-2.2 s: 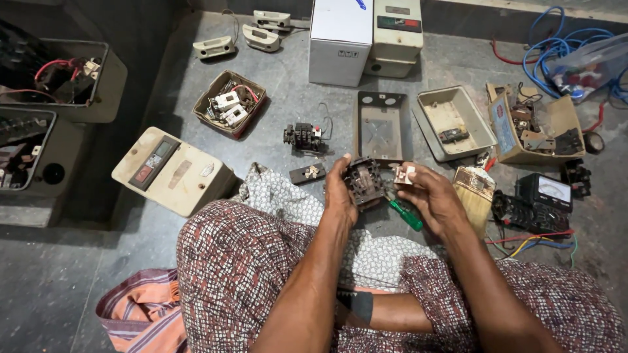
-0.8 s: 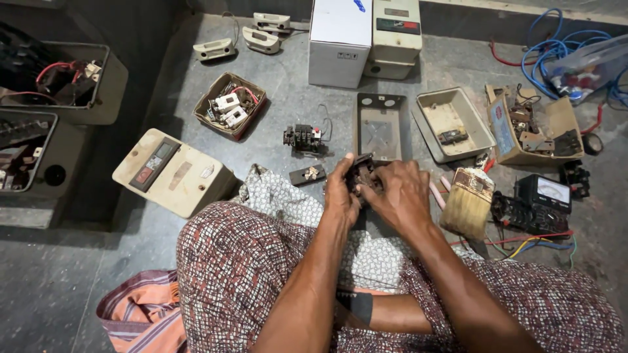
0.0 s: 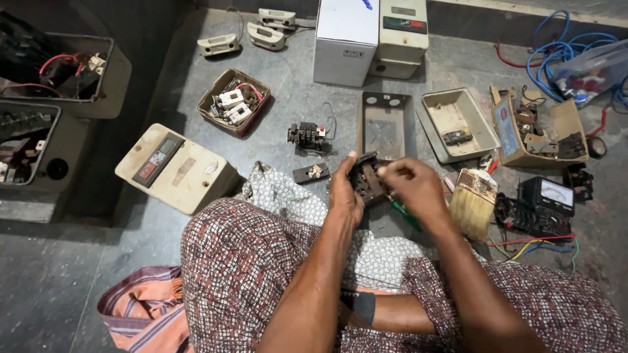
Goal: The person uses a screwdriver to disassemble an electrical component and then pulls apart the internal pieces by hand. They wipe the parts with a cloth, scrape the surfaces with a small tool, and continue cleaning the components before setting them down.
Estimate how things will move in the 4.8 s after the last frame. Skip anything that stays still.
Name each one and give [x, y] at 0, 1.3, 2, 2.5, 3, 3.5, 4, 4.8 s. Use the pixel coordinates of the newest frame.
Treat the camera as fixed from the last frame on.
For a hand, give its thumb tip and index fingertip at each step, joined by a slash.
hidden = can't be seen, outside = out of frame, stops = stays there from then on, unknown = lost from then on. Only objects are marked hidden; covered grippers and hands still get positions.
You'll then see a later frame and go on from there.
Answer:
black contactor housing: [367, 178] [349, 174] [341, 170] [332, 168] [351, 170] [366, 176] [378, 163] [409, 177]
rusty E-shaped iron core: [372, 179] [408, 186] [410, 188] [412, 190] hidden hidden hidden hidden
left hand: [352, 157]/[360, 159] [328, 153]/[339, 156] [320, 152]/[332, 154] [305, 153]/[319, 151] [329, 150]/[339, 151] [350, 156]/[356, 156] [396, 176]/[362, 155] [414, 202]/[399, 152]
right hand: [384, 175]/[389, 177] [431, 176]/[427, 171] [401, 181]/[400, 175] [362, 184]/[364, 183] [400, 161]/[395, 156] [383, 186]/[384, 168] [419, 165]/[386, 165] [433, 169]/[408, 163]

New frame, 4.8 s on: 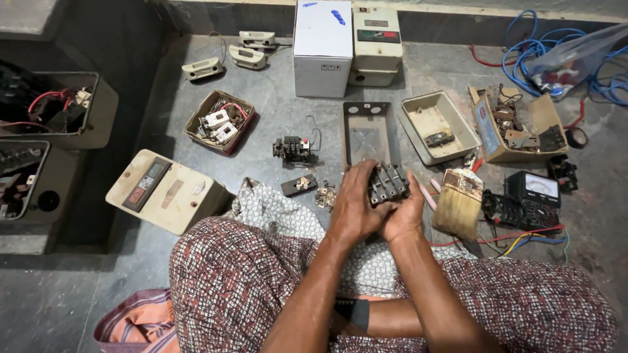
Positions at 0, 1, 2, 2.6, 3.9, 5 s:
black contactor housing: [387, 183] [386, 178] [385, 177] [387, 177] [351, 172] [341, 173]
cream contact carrier block: hidden hidden hidden hidden [368, 176] [379, 189]
left hand: [393, 207]/[372, 160] [385, 203]/[385, 173] [388, 194]/[373, 167] [384, 195]/[376, 169] [336, 172]/[338, 170] [318, 173]/[337, 171]
right hand: [411, 173]/[387, 169] [409, 170]/[390, 169] [413, 167]/[395, 165] [411, 165]/[392, 163] [381, 178]/[374, 173] [393, 191]/[386, 184]

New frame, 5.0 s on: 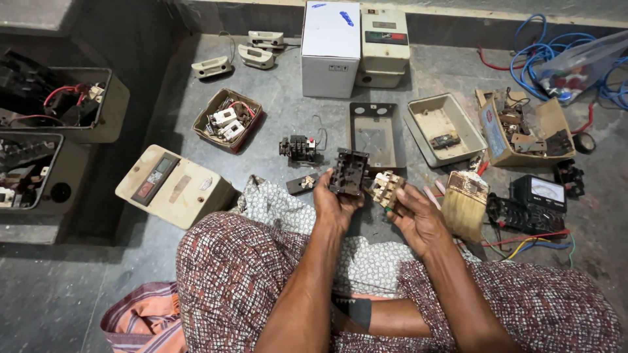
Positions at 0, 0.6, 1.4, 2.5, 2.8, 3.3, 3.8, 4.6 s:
black contactor housing: [349, 173] [332, 163] [346, 157] stops
cream contact carrier block: [387, 189] [386, 195] [386, 193] [378, 207] [377, 208] [377, 207] [353, 190] [356, 198]
iron armature core: hidden hidden hidden hidden hidden hidden [387, 207] [402, 206]
left hand: [326, 172]/[345, 170] [313, 167]/[329, 169] [331, 157]/[336, 174] [369, 191]/[376, 189] [372, 194]/[378, 194] [371, 194]/[377, 193] [350, 184]/[353, 185] [355, 192]/[358, 192]
right hand: [400, 191]/[393, 184] [397, 197]/[391, 188] [397, 196]/[391, 186] [378, 203]/[380, 191] [384, 202]/[386, 190] [388, 201]/[387, 195] [400, 200]/[391, 194] [412, 190]/[385, 188]

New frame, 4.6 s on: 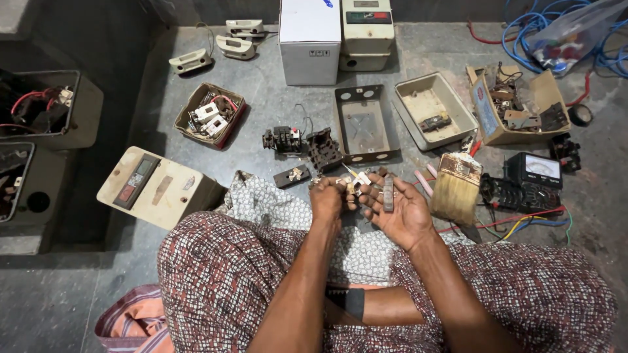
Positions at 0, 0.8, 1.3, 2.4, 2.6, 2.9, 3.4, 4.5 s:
iron armature core: [389, 194] [391, 200] [384, 190] [352, 203] [348, 199] [327, 176] [306, 188] [311, 170]
white patterned cloth: [337, 241] [337, 241] [337, 241] [327, 223] [331, 226] [329, 236] [311, 239] [310, 240]
left hand: [342, 182]/[345, 182] [334, 175]/[342, 178] [313, 167]/[335, 176] [303, 179]/[307, 173] [310, 188]/[309, 176] [310, 190]/[313, 189] [293, 185]/[296, 191] [291, 195]/[293, 201]
right hand: [398, 177]/[370, 177] [392, 185]/[381, 177] [376, 187]/[378, 172] [351, 199]/[347, 189] [354, 187]/[344, 179] [315, 178]/[322, 164] [303, 197]/[306, 178] [307, 172]/[311, 160]

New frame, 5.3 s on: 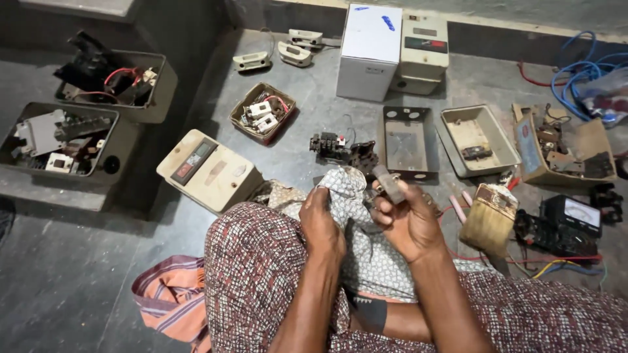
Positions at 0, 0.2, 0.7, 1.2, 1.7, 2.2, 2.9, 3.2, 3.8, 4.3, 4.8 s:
iron armature core: [389, 184] [378, 186] [353, 173] [359, 177] [348, 187] [350, 182] [345, 191] [348, 177] [356, 192] [348, 202] [358, 179]
white patterned cloth: [357, 227] [355, 226] [355, 239] [359, 234] [353, 250] [357, 246] [355, 256] [361, 237] [357, 235] [352, 252] [358, 241]
left hand: [324, 189]/[330, 193] [330, 187]/[331, 196] [338, 188]/[348, 184] [335, 192]/[344, 190] [333, 188]/[347, 188] [333, 190]/[344, 189] [330, 190]/[340, 176] [330, 187]/[341, 174] [316, 182]/[328, 171] [332, 187]/[339, 173] [337, 187]/[346, 178]
right hand: [407, 185]/[391, 183] [394, 185]/[378, 183] [352, 176]/[353, 167] [364, 178]/[360, 175] [343, 193]/[349, 173] [348, 183]/[352, 170] [340, 194]/[344, 178] [355, 177]/[354, 168] [370, 193]/[362, 186] [344, 206]/[347, 192] [356, 181]/[360, 171]

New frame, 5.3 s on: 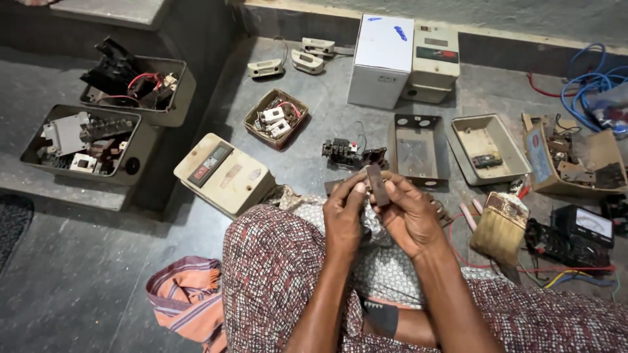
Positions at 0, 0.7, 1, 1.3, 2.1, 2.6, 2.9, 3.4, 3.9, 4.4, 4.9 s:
iron armature core: [378, 185] [353, 204] [344, 203] [347, 204] [350, 200] [347, 192] [343, 189] stops
white patterned cloth: [378, 250] [377, 254] [384, 236] [373, 233] [375, 236] [365, 257] [366, 247] [364, 261] [365, 262] [363, 259] [376, 233]
left hand: [362, 186]/[363, 173] [339, 186]/[355, 191] [330, 190]/[348, 194] [338, 193]/[354, 185] [335, 185]/[347, 183] [336, 182]/[348, 182] [324, 181]/[338, 181] [333, 187]/[340, 189] [333, 189]/[340, 188] [332, 187]/[339, 186] [322, 189]/[334, 189]
right hand: [390, 186]/[381, 175] [375, 200]/[368, 194] [406, 191]/[399, 191] [376, 182]/[365, 176] [384, 197]/[382, 194] [354, 195]/[355, 184] [368, 219]/[374, 211] [357, 207]/[356, 200] [355, 204]/[352, 191] [355, 202]/[352, 187] [397, 198]/[397, 192]

